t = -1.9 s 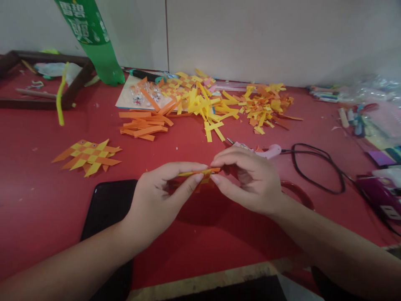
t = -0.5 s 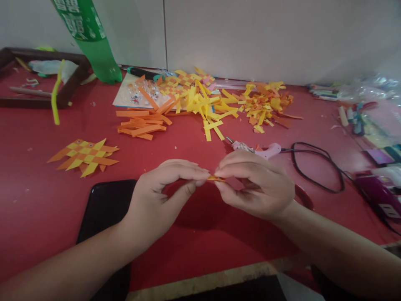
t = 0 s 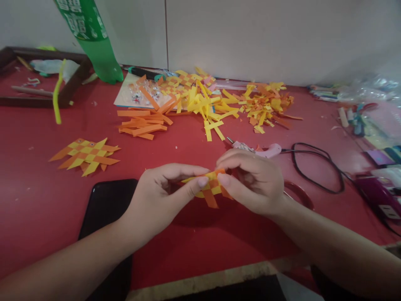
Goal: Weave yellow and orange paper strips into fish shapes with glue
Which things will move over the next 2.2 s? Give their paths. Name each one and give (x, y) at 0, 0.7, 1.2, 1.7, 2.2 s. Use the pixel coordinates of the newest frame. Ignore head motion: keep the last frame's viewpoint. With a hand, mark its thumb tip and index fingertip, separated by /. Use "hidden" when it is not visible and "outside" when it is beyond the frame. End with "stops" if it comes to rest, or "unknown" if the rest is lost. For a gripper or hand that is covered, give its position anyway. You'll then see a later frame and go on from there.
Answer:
woven yellow and orange paper fish: (209, 186) (207, 183) (209, 184) (208, 182) (184, 162)
left hand: (209, 181)/(209, 176) (185, 156)/(203, 175) (209, 178)/(202, 180) (207, 177)/(199, 179) (175, 151)/(171, 157)
right hand: (219, 174)/(220, 180) (214, 169)/(216, 177) (214, 172)/(208, 178) (218, 160)/(209, 165) (207, 172)/(205, 168)

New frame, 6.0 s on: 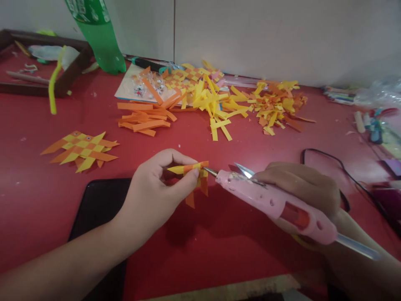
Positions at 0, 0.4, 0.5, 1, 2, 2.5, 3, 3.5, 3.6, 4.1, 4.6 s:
woven yellow and orange paper fish: (195, 176) (195, 176) (195, 176) (195, 176) (195, 177) (195, 176) (194, 176) (196, 179) (197, 179) (188, 168) (193, 171)
pink hot glue gun: hidden (273, 201) (273, 200) (272, 200) hidden hidden (268, 202) (263, 158) (265, 155) (283, 156) (283, 156)
left hand: (198, 170)/(193, 170) (198, 171)/(192, 173) (198, 171)/(192, 172) (199, 171)/(193, 172) (199, 173)/(193, 174) (199, 172)/(193, 174) (198, 173)/(194, 175) (198, 175)/(192, 175) (197, 173)/(190, 174) (193, 158)/(178, 158) (196, 161)/(183, 162)

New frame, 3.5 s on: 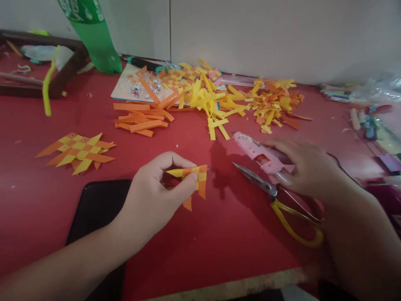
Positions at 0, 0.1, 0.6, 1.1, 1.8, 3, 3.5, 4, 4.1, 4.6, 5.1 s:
woven yellow and orange paper fish: (194, 179) (196, 179) (187, 168) (191, 171) (196, 181) (205, 182) (205, 184) (210, 186) (210, 186) (212, 187) (209, 185)
pink hot glue gun: (261, 156) (263, 154) (275, 153) stops
left hand: (196, 175)/(190, 175) (195, 173)/(188, 174) (191, 158)/(176, 158) (194, 161)/(181, 162) (199, 173)/(190, 173) (207, 182)/(201, 182) (206, 187)/(205, 188) (206, 188)/(211, 194) (205, 189)/(210, 194) (203, 192)/(208, 198) (207, 189)/(207, 188)
right hand: (271, 161)/(260, 152) (284, 153)/(265, 145) (225, 167)/(222, 168) (210, 165)/(209, 169) (216, 166)/(220, 168) (214, 182)/(215, 176) (216, 183)/(216, 181) stops

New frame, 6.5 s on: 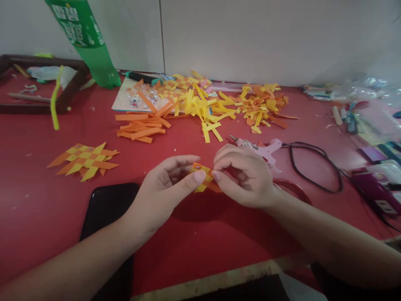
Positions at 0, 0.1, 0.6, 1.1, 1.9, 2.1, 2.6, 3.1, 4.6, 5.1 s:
woven yellow and orange paper fish: (204, 177) (205, 184) (201, 183) (198, 179) (89, 161) (93, 160) (95, 164) (86, 162) stops
pink hot glue gun: (262, 151) (262, 151) (262, 151) (262, 151) (262, 151) (258, 153) (290, 141) hidden hidden hidden
folded yellow paper strip: hidden hidden hidden hidden hidden hidden hidden hidden (233, 111) (223, 187)
left hand: (205, 174)/(199, 165) (205, 170)/(202, 172) (199, 169)/(195, 171) (194, 165)/(191, 173) (71, 144)/(76, 142) (66, 147)/(71, 146) (72, 152)/(82, 156) (173, 169)/(170, 168) unknown
right hand: (215, 173)/(217, 178) (213, 176)/(217, 182) (211, 173)/(214, 178) (221, 163)/(217, 165) (289, 147)/(272, 143) (282, 153)/(262, 148) (293, 136)/(274, 135) (198, 137)/(195, 127) (222, 110)/(218, 104) (215, 163)/(205, 157)

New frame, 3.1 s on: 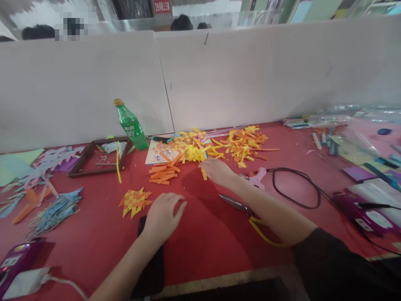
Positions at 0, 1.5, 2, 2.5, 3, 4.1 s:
folded yellow paper strip: hidden (221, 156) (218, 213) stops
folded yellow paper strip: hidden hidden hidden hidden (206, 156) (215, 208)
right hand: (200, 175)/(198, 168) (213, 156)/(211, 151) (212, 196)/(205, 191) (212, 153)/(213, 149) (208, 158)/(211, 160) (217, 207)/(216, 210)

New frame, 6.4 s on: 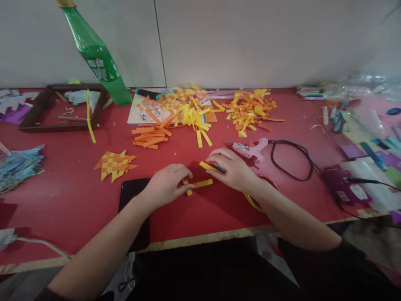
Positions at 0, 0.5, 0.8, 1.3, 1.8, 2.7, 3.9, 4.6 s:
scissors with yellow and red handles: (249, 194) (249, 194) (249, 194) (249, 194) (245, 181) (258, 177) stops
folded yellow paper strip: (187, 187) (188, 188) (188, 188) (191, 191) stops
folded yellow paper strip: (209, 167) (207, 164) (206, 166) (206, 170) (205, 173) (205, 173) (209, 184) (208, 184)
left hand: (192, 185)/(189, 181) (188, 179)/(186, 179) (187, 181)/(186, 180) (192, 185)/(192, 183) (193, 182)/(194, 183) (201, 199)/(205, 182) (202, 207)/(202, 179) (202, 212)/(201, 179)
right hand: (208, 170)/(206, 165) (202, 185)/(206, 187) (199, 187)/(203, 182) (206, 172)/(211, 167) (235, 169)/(235, 164) (235, 170)/(228, 159) (209, 178)/(202, 177) (209, 178)/(203, 176)

